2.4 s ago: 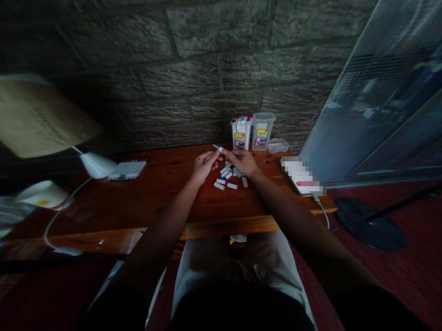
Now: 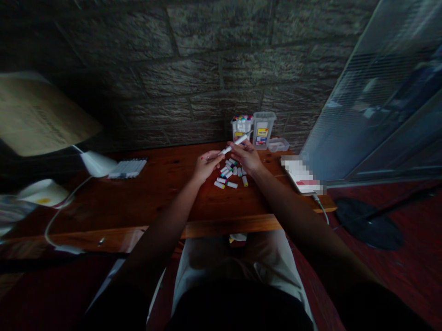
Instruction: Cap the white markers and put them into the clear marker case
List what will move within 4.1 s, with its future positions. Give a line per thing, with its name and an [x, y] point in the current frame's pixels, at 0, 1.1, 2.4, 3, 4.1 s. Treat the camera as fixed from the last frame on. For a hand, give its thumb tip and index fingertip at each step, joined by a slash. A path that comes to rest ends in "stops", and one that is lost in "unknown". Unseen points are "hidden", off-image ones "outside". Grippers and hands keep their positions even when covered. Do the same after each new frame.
right hand: [232, 145]/[236, 141] [226, 150]/[227, 150] [227, 148]/[227, 148] [228, 147]/[228, 150] [228, 149]/[230, 145]

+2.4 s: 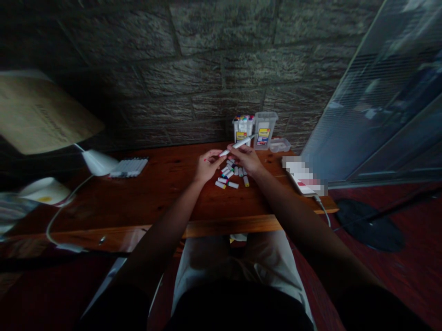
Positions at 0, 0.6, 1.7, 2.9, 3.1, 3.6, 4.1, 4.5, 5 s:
white marker: [241, 143] [241, 143] [240, 144] [239, 144] [236, 142] [225, 151] [222, 151] [223, 147] [232, 141]
white marker cap with pink end: [224, 154] [224, 154] [227, 151] [232, 156] [233, 159] [230, 167] [228, 164] [229, 160] hidden
left hand: [226, 157]/[223, 153] [226, 158]/[223, 153] [225, 155]/[224, 153] [232, 163]/[229, 155] [233, 168]/[215, 136] [237, 176]/[229, 142] [235, 170]/[225, 140] [235, 169]/[223, 138] [223, 153]/[222, 147]
right hand: [228, 147]/[228, 148] [229, 147]/[229, 149] [229, 148]/[231, 144] [231, 143]/[235, 153] [228, 147]/[231, 155] [221, 159]/[223, 163] [222, 154]/[221, 152] [224, 152]/[223, 150] [234, 140]/[229, 147]

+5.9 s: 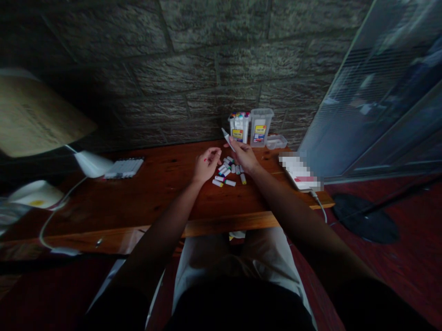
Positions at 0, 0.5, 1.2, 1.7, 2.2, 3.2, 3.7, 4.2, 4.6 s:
white marker: [230, 143] [230, 142] [227, 138] [216, 149] [212, 147] [217, 153] [227, 144] [227, 146] [227, 148]
left hand: [221, 153]/[222, 151] [222, 153]/[223, 152] [222, 153]/[223, 153] [211, 144]/[217, 143] [204, 139]/[208, 148] [218, 150]/[214, 155] [210, 143]/[214, 150] stops
right hand: [231, 137]/[225, 148] [231, 139]/[228, 151] [227, 143]/[226, 139] [218, 157]/[218, 148] [222, 153]/[223, 148] [218, 157]/[216, 154] [226, 144]/[222, 148] unknown

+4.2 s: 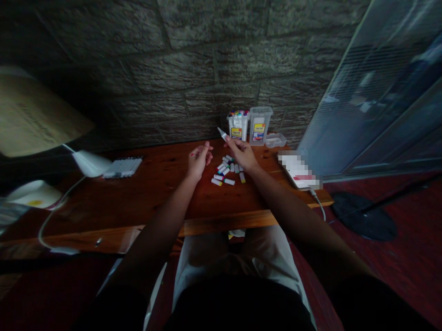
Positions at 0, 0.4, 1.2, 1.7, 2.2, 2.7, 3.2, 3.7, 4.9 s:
white marker: [225, 145] [225, 146] [226, 140] [221, 145] [219, 149] [219, 150] [216, 147] [217, 148] [209, 146]
white marker cap with pink end: hidden hidden [223, 155] [223, 161] [224, 165] [224, 164] [220, 161] [220, 161] [221, 155]
left hand: [209, 142]/[212, 149] [211, 143]/[213, 150] [230, 164]/[220, 141] [232, 169]/[227, 142] [234, 173]/[223, 139] [233, 170]/[227, 148] [232, 165]/[225, 143] [232, 166]/[226, 145] [205, 140]/[213, 142]

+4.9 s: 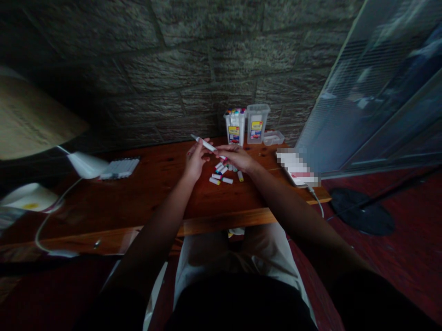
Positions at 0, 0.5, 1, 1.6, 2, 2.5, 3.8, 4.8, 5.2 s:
white marker: [207, 144] [207, 145] [211, 148] [215, 149] [218, 147] [219, 148] [226, 140] [234, 145] [234, 145]
left hand: [201, 139]/[211, 141] [205, 141]/[210, 143] [211, 144]/[211, 151] [213, 146]/[217, 145] [213, 145]/[215, 152] [214, 146]/[214, 151] [228, 163]/[222, 165] [222, 157]/[221, 153] [222, 157]/[221, 153]
right hand: [216, 153]/[213, 151] [218, 148]/[216, 149] [217, 147]/[215, 151] [215, 149]/[215, 156] [217, 146]/[216, 153] [219, 142]/[218, 154] [224, 140]/[226, 136] [223, 138]/[227, 146] [224, 137]/[224, 149]

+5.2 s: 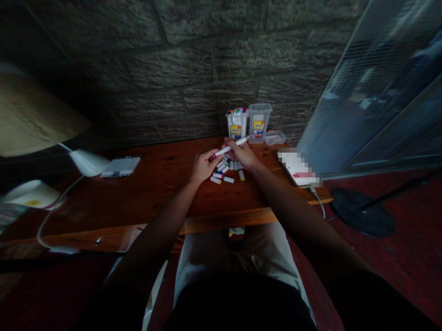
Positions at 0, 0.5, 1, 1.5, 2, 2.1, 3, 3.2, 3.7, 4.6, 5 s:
white marker: [235, 144] [237, 143] [237, 143] [236, 143] [235, 141] [236, 140] [235, 138] [233, 138] [221, 145] [219, 150] [213, 146]
white marker cap with pink end: [220, 153] [224, 150] [225, 149] [219, 150] [215, 150] [216, 150] [224, 146] [226, 149] [226, 160] [222, 164] [219, 159]
left hand: [222, 156]/[222, 152] [221, 152]/[222, 156] [221, 152]/[222, 153] [222, 154]/[220, 150] [220, 153]/[218, 148] [220, 154]/[218, 149] [221, 151]/[221, 153] [224, 155]/[223, 157] [231, 168]/[215, 133] [233, 173]/[227, 143] [229, 165]/[216, 136]
right hand: [224, 136]/[224, 148] [227, 132]/[224, 145] [228, 132]/[223, 146] [230, 130]/[225, 144] [220, 145]/[220, 147] [220, 143]/[223, 152] [226, 134]/[230, 149] [226, 133]/[227, 147] [217, 146]/[219, 156] [213, 156]/[216, 163] [215, 152]/[213, 149]

